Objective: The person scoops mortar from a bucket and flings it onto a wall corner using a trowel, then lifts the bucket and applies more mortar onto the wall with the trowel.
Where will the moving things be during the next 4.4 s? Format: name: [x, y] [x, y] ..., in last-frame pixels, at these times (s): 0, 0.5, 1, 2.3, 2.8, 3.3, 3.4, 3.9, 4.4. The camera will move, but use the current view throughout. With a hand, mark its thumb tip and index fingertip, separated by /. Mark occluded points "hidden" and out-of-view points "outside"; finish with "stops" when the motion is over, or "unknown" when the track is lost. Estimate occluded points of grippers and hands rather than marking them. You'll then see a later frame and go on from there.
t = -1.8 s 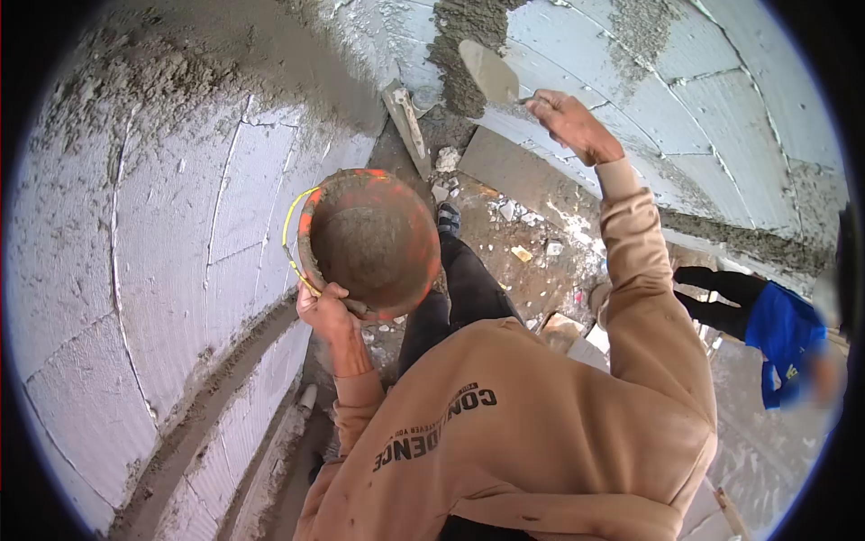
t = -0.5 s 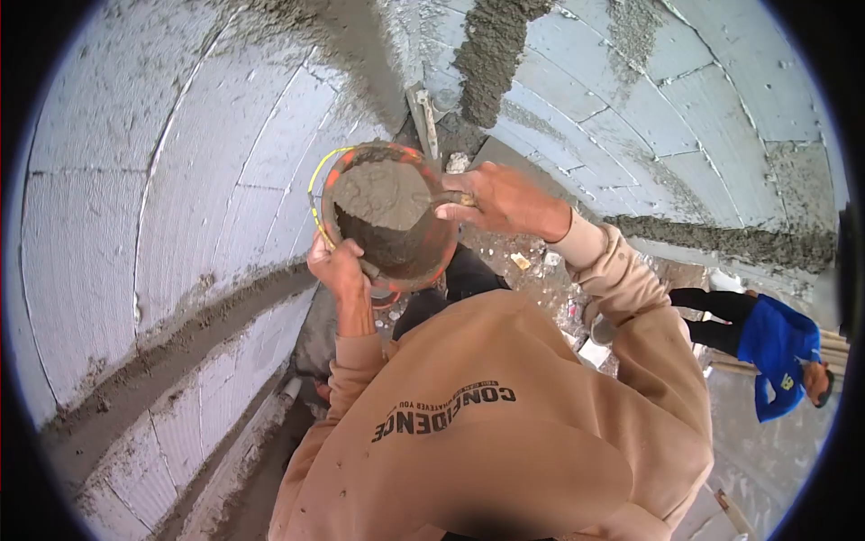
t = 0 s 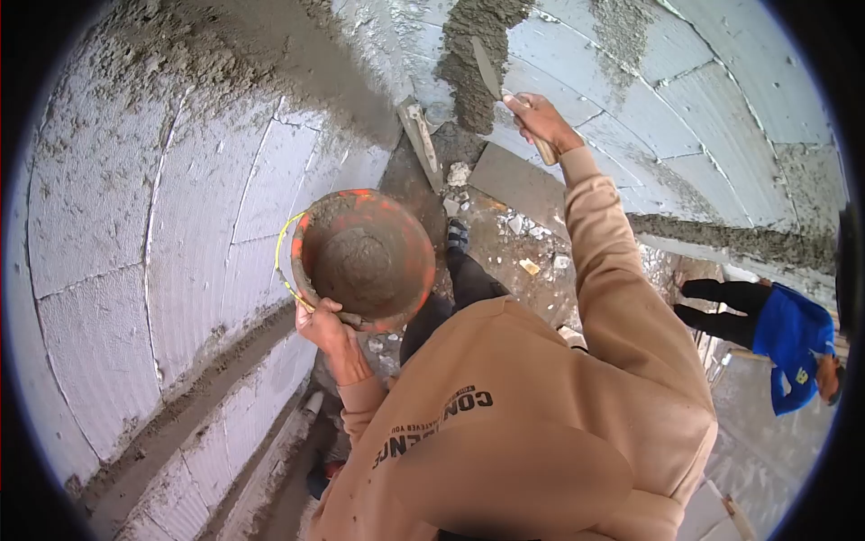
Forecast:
orange bucket with yellow handle: [362, 260] [370, 305] [383, 320] [390, 231] [381, 207] [385, 239] [389, 253] [405, 320] [434, 333]
trowel with wooden handle: [497, 87] [521, 306] [530, 313] [411, 225] [434, 158] [440, 195] [422, 238] [417, 326] [444, 340]
left hand: [333, 304]/[311, 280] [336, 331]/[319, 310] [346, 338]/[337, 322] [361, 257]/[346, 234] [359, 240]/[343, 223] [364, 276]/[348, 256] [362, 291]/[347, 269] [367, 336]/[359, 313] [396, 343]/[392, 319]
right hand: [503, 100]/[513, 116] [521, 322]/[530, 321] [530, 329]/[535, 321] [443, 239]/[446, 221] [434, 151]/[444, 162] [471, 207]/[468, 205] [452, 249]/[451, 242] [436, 346]/[440, 334] [458, 365]/[464, 355]

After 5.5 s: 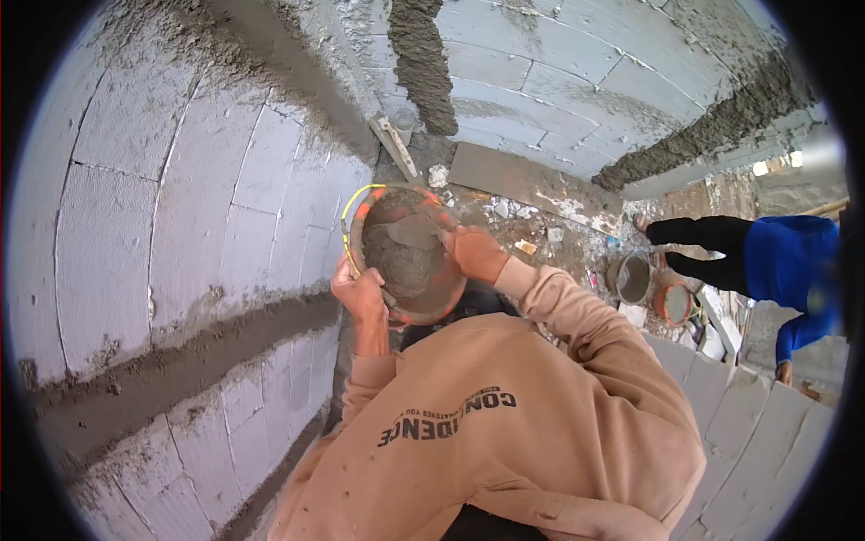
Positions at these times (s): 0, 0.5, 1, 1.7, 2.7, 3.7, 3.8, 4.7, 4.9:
orange bucket with yellow handle: [407, 256] [402, 256] [391, 249] [403, 244] [391, 261] [388, 263] [385, 263] [380, 260] [378, 254]
trowel with wooden handle: [424, 231] [417, 230] [404, 256] [429, 255] [416, 261] [404, 247] [397, 224] [400, 263] [393, 253]
left hand: [372, 272]/[366, 249] [366, 269]/[360, 248] [361, 271]/[352, 251] [366, 269]/[355, 245] [340, 265]/[347, 260] [356, 287]/[346, 264] [352, 284]/[341, 260] stops
right hand: [449, 248]/[451, 242] [437, 243]/[443, 236] [431, 267]/[436, 252] [450, 273]/[458, 264] [438, 272]/[441, 265] [429, 254]/[429, 246] [422, 235]/[426, 230] [430, 269]/[435, 254] [425, 262]/[434, 245]

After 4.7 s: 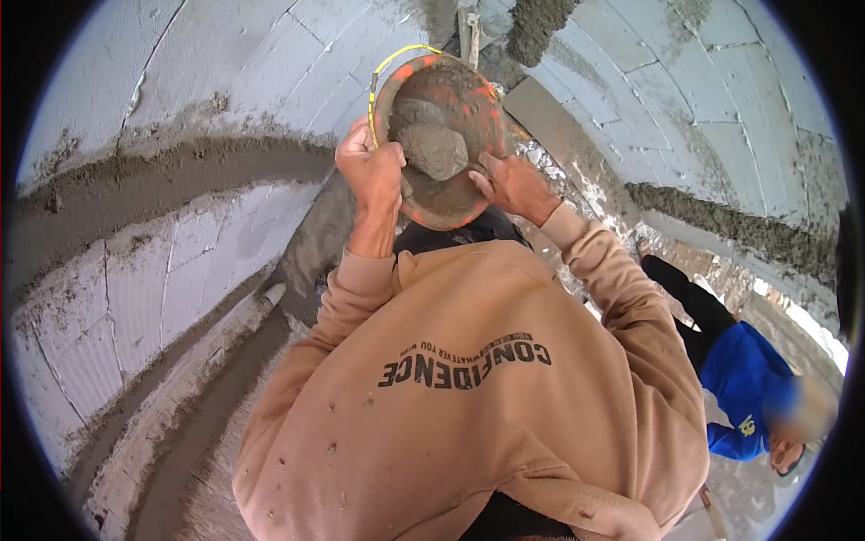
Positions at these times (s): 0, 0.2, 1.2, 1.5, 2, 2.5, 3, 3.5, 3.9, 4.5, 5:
orange bucket with yellow handle: [439, 141] [439, 134] [444, 79] [460, 84] [462, 136] [467, 132] [466, 89] [465, 86] [456, 130] [447, 143] [446, 119]
trowel with wooden handle: [446, 154] [447, 141] outside outside [482, 108] [466, 151] [527, 38] outside [461, 139] [445, 164] [487, 25]
left hand: [397, 148]/[394, 121] [394, 144]/[392, 120] [394, 105]/[382, 81] [413, 108]/[401, 82] [413, 139]/[417, 116] [414, 138]/[414, 110] [412, 101]/[406, 80] [416, 109]/[403, 82] [414, 132]/[414, 111] [399, 157]/[395, 138] [383, 127]/[373, 107]
right hand: [476, 177]/[486, 165] [478, 168]/[492, 156] outside outside/[645, 9] [513, 139]/[513, 122] [498, 172]/[501, 152] [588, 59]/[573, 49] outside/[651, 4] [490, 149]/[494, 142] [473, 184]/[476, 162] [550, 46]/[543, 33]

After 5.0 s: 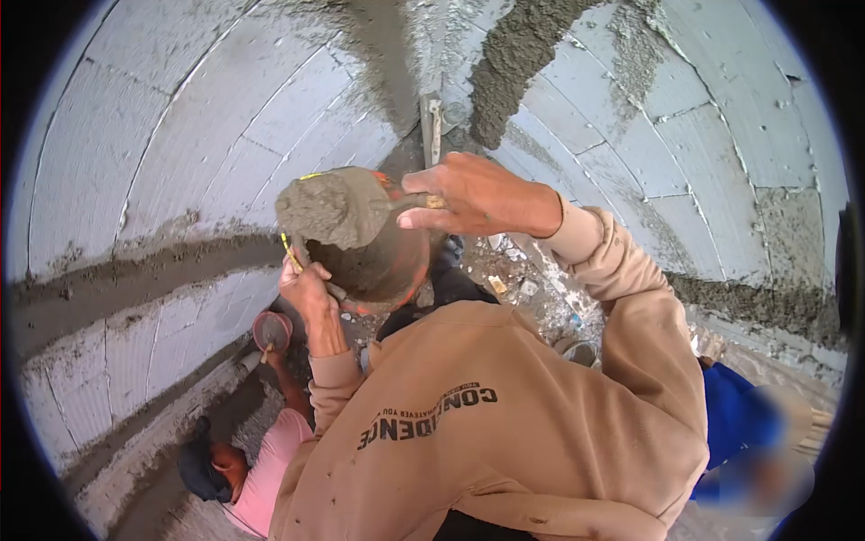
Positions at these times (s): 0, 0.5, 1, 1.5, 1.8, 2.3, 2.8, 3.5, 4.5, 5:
orange bucket with yellow handle: [368, 250] [369, 229] [375, 262] [354, 307] [354, 293] [360, 255] [361, 225] [347, 280] [326, 304] [356, 291]
trowel with wooden handle: [357, 206] [559, 33] [384, 266] [373, 317] [369, 295] [342, 214] [585, 38] [355, 282] [339, 311] [364, 283]
left hand: [314, 261]/[306, 242] [326, 264]/[314, 241] [331, 270]/[329, 252] [329, 315]/[329, 306] [314, 300]/[307, 280] [305, 263]/[295, 238] [311, 256]/[299, 232] [303, 296]/[297, 277] [268, 307]/[278, 305] [311, 301]/[306, 278]
right hand: [407, 223]/[418, 193] [566, 44]/[569, 64] [413, 272]/[410, 259] [381, 329]/[387, 313] [395, 312]/[402, 297] [398, 231]/[416, 196] [589, 37]/[596, 60] [396, 295]/[386, 275] [360, 286]/[358, 276] [386, 303]/[389, 285]

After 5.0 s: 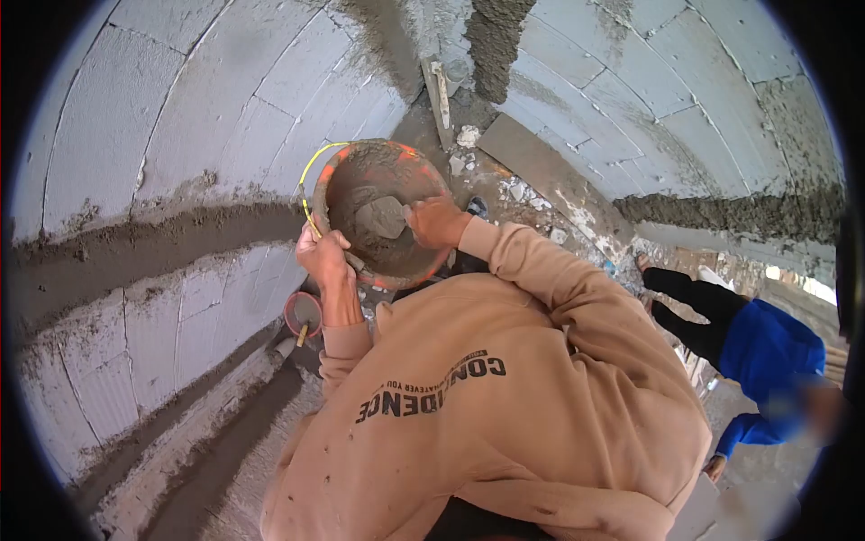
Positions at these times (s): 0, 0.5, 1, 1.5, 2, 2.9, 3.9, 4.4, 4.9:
orange bucket with yellow handle: [381, 214] [406, 163] [414, 154] [394, 187] [377, 219] [382, 164] [391, 197] [376, 214] [379, 174]
trowel with wooden handle: [389, 216] [408, 174] [428, 165] [428, 155] [388, 221] outside [415, 153] [395, 218] [371, 58]
left hand: [336, 229]/[329, 207] [365, 184]/[359, 156] [374, 184]/[369, 161] [365, 213]/[344, 222] [340, 238]/[332, 220] [333, 200]/[320, 176] [350, 216]/[350, 217] [335, 232]/[325, 215] [326, 200]/[312, 176]
right hand: [414, 233]/[415, 216] [446, 189]/[432, 172] [460, 173]/[456, 164] [449, 168]/[452, 156] [423, 238]/[431, 217] outside [441, 179]/[434, 159] [425, 231]/[433, 211] [447, 61]/[467, 45]

